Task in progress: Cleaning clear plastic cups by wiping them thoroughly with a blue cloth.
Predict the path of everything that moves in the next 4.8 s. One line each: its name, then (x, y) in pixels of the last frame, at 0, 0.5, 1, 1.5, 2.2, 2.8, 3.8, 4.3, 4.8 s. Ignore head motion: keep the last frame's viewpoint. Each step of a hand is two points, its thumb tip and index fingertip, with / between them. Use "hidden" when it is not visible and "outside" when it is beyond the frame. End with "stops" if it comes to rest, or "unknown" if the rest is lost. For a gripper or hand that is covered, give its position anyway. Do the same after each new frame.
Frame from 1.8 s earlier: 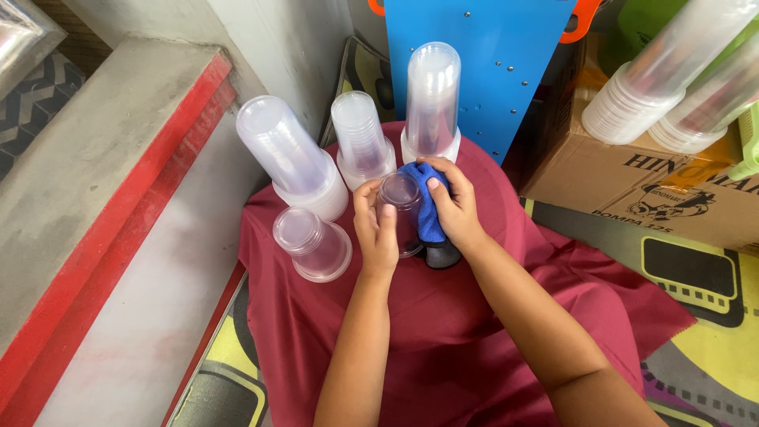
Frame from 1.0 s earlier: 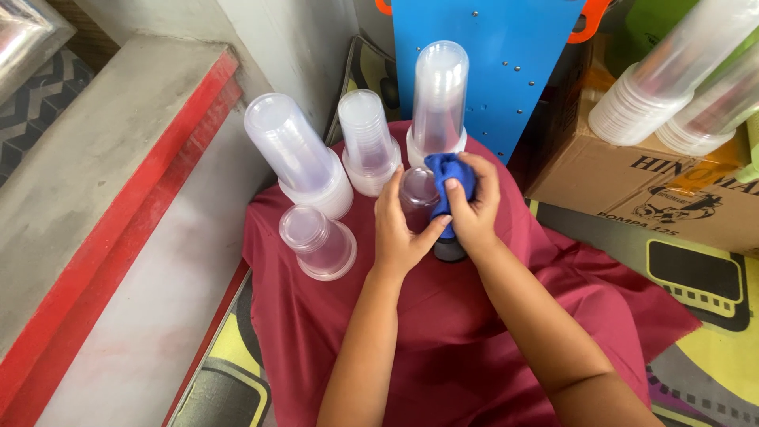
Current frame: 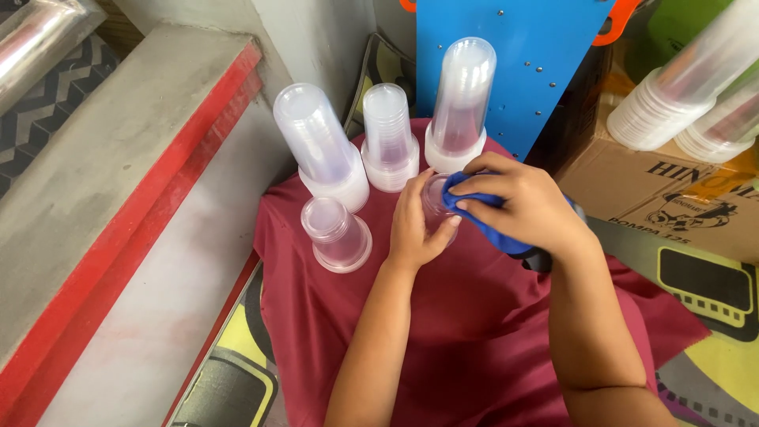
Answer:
clear plastic cup: (440, 206) (401, 212) (422, 198) (444, 197) (448, 193) (452, 193) (453, 194) (434, 195) (443, 194)
blue and grey cloth: (504, 225) (477, 209) (473, 215) (472, 217) (480, 217) (477, 218) (483, 219) (484, 213) (480, 209)
left hand: (461, 216)/(433, 171) (431, 255)/(350, 221) (456, 199)/(375, 181) (465, 213)/(402, 166) (462, 215)/(414, 162) (470, 210)/(415, 168) (465, 205)/(426, 169) (463, 216)/(416, 178) (474, 209)/(420, 177)
right hand: (458, 204)/(451, 197) (483, 160)/(485, 152) (455, 174)/(435, 154) (460, 171)/(450, 154) (464, 169)/(453, 151) (464, 169)/(454, 156) (468, 167)/(455, 153) (466, 166)/(454, 151) (470, 164)/(461, 153)

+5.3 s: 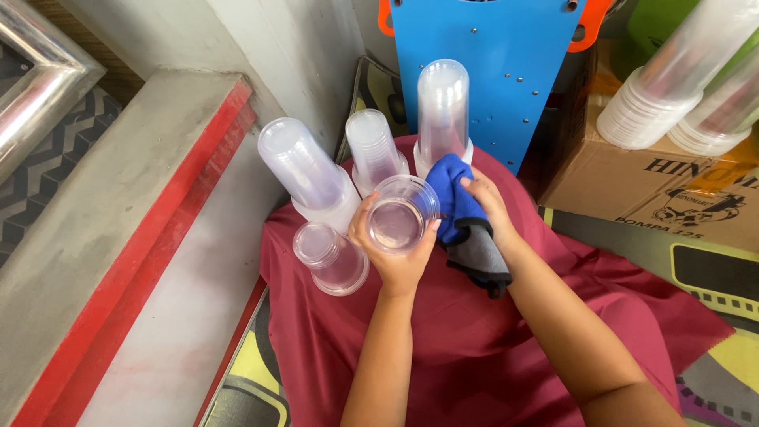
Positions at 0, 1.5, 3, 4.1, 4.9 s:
clear plastic cup: (401, 216) (442, 212) (433, 209) (422, 206) (410, 229)
blue and grey cloth: (466, 222) (472, 239) (468, 231) (461, 232) (459, 217)
left hand: (434, 222)/(365, 206) (454, 225)/(399, 209) (453, 231)/(401, 190) (447, 225)/(391, 196) (447, 230)/(375, 219)
right hand: (459, 177)/(449, 165) (455, 186)/(442, 176) (450, 179)/(443, 171) (442, 180)/(436, 172) (464, 176)/(459, 165)

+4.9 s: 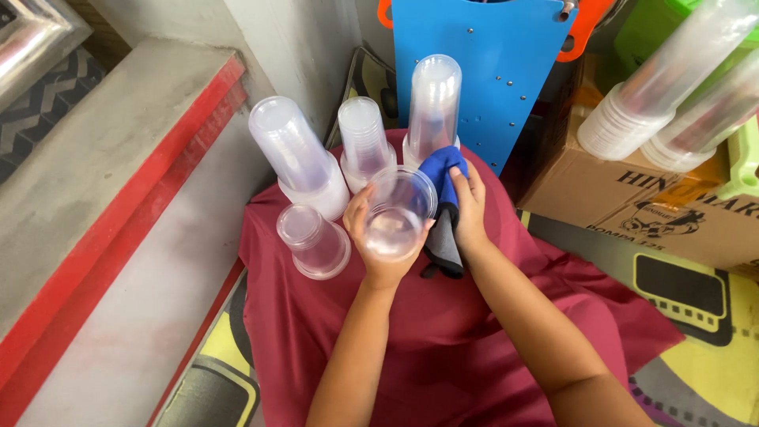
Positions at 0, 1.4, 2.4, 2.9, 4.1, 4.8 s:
clear plastic cup: (397, 213) (292, 221) (308, 237) stops
blue and grey cloth: (445, 208) (436, 209) (418, 238) (412, 242) (409, 247) (444, 222)
clear plastic cup: (362, 129) (362, 129) (362, 129) (362, 129) (368, 122) (402, 198)
left hand: (433, 216)/(365, 199) (340, 258)/(269, 210) (325, 241)/(249, 208) (389, 132)/(325, 91) (384, 131)/(343, 93) (442, 223)/(391, 204)
right hand: (452, 169)/(448, 158) (443, 174)/(438, 163) (406, 218)/(394, 196) (398, 225)/(386, 195) (395, 229)/(383, 190) (439, 171)/(417, 171)

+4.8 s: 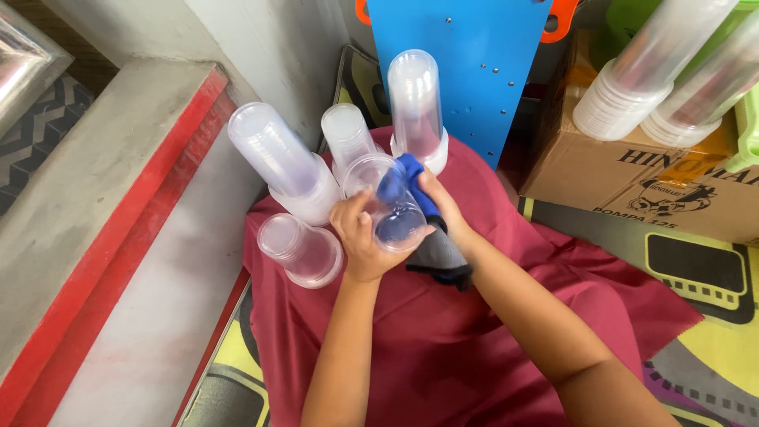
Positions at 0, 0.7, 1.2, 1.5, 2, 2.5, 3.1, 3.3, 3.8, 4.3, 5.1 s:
blue and grey cloth: (429, 223) (433, 219) (440, 223) (439, 223) (443, 220) stops
clear plastic cup: (384, 202) (390, 188) (404, 196) (405, 190) (406, 193) (407, 191) (402, 192) (407, 187) (406, 188) (404, 195) (408, 195)
left hand: (427, 224)/(365, 212) (408, 205)/(360, 162) (422, 216)/(377, 172) (414, 202)/(372, 173) (417, 213)/(378, 165) (416, 217)/(375, 167) (416, 218)/(370, 164) (413, 212)/(378, 167) (421, 216)/(378, 164) (423, 217)/(374, 172) (422, 220)/(381, 164)
right hand: (420, 171)/(398, 172) (422, 156)/(416, 174) (426, 168)/(419, 169) (426, 164)/(417, 164) (430, 165)/(423, 166) (429, 169)/(420, 170) (425, 167)/(421, 167) (433, 159)/(427, 160) (427, 192)/(428, 160) (428, 170)/(422, 170) (427, 162)/(423, 169)

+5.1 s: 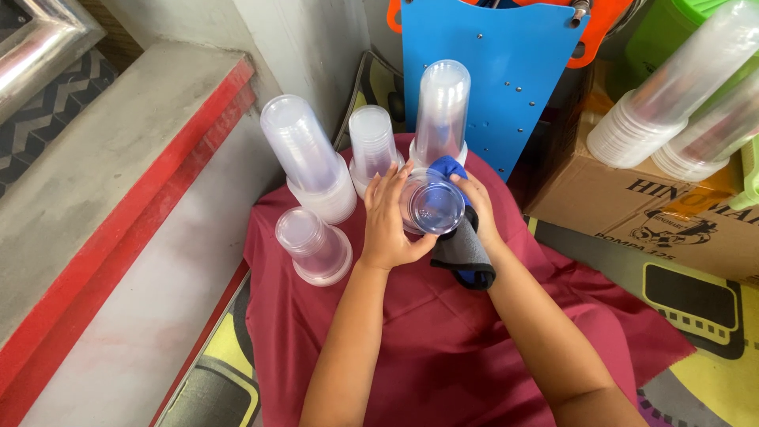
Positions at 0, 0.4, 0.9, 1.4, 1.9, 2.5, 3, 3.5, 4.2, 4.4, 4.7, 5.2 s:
blue and grey cloth: (460, 231) (456, 232) (459, 232) (457, 233) (457, 234) (457, 233) (459, 230) (461, 231) (461, 232) (461, 233) (451, 231) (458, 213)
clear plastic cup: (431, 203) (427, 201) (436, 200) (434, 201) (434, 198) (434, 197) (443, 196) (446, 198) (444, 199) (441, 202) (422, 199) (419, 201)
left hand: (440, 230)/(408, 171) (442, 222)/(402, 179) (439, 221)/(412, 173) (437, 227)/(405, 171) (445, 220)/(397, 174) (442, 222)/(398, 177) (442, 220)/(413, 175) (440, 226)/(414, 171) (439, 225)/(416, 176) (439, 221)/(413, 187) (438, 213)/(394, 181) (452, 230)/(419, 176)
right hand: (449, 173)/(444, 179) (449, 178)/(440, 175) (458, 176)/(450, 170) (455, 175)/(448, 169) (458, 176)/(446, 171) (459, 182)/(445, 171) (458, 176)/(451, 176) (461, 179)/(456, 173) (469, 174)/(463, 171) (464, 172)/(459, 167) (445, 182)/(436, 171) (466, 173)/(463, 165)

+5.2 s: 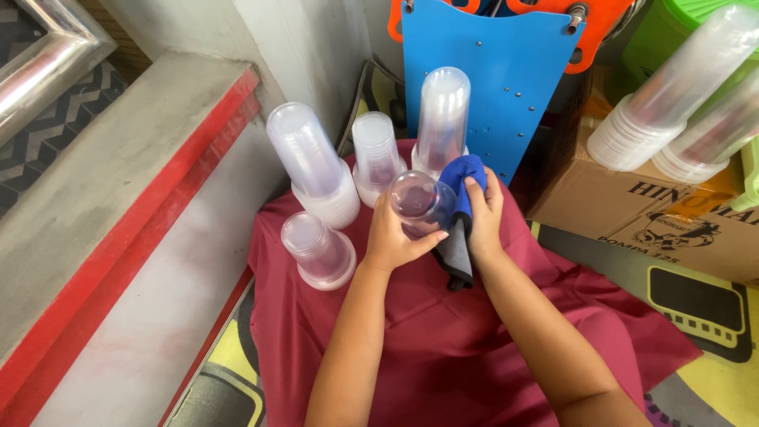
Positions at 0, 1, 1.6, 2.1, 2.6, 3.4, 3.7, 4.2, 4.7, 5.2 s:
blue and grey cloth: (459, 216) (473, 214) (467, 218) (457, 220) (456, 221) (449, 226) (451, 226) (454, 226) (451, 231) (451, 233)
clear plastic cup: (421, 204) (439, 220) (436, 209) (426, 207) (425, 217) (416, 212) (421, 215) (423, 218) (419, 226) (419, 231)
left hand: (454, 232)/(420, 179) (429, 221)/(443, 222) (445, 235)/(434, 201) (439, 221)/(418, 177) (437, 221)/(418, 191) (430, 214)/(403, 172) (439, 226)/(422, 181) (423, 209)/(420, 180) (439, 231)/(418, 183) (422, 221)/(422, 192)
right hand: (466, 177)/(464, 169) (476, 182)/(482, 165) (468, 185)/(473, 166) (458, 189)/(468, 166) (458, 188)/(464, 168) (444, 198)/(455, 176) (449, 199)/(463, 178) (453, 196)/(465, 175) (445, 201)/(454, 179) (446, 207)/(456, 188)

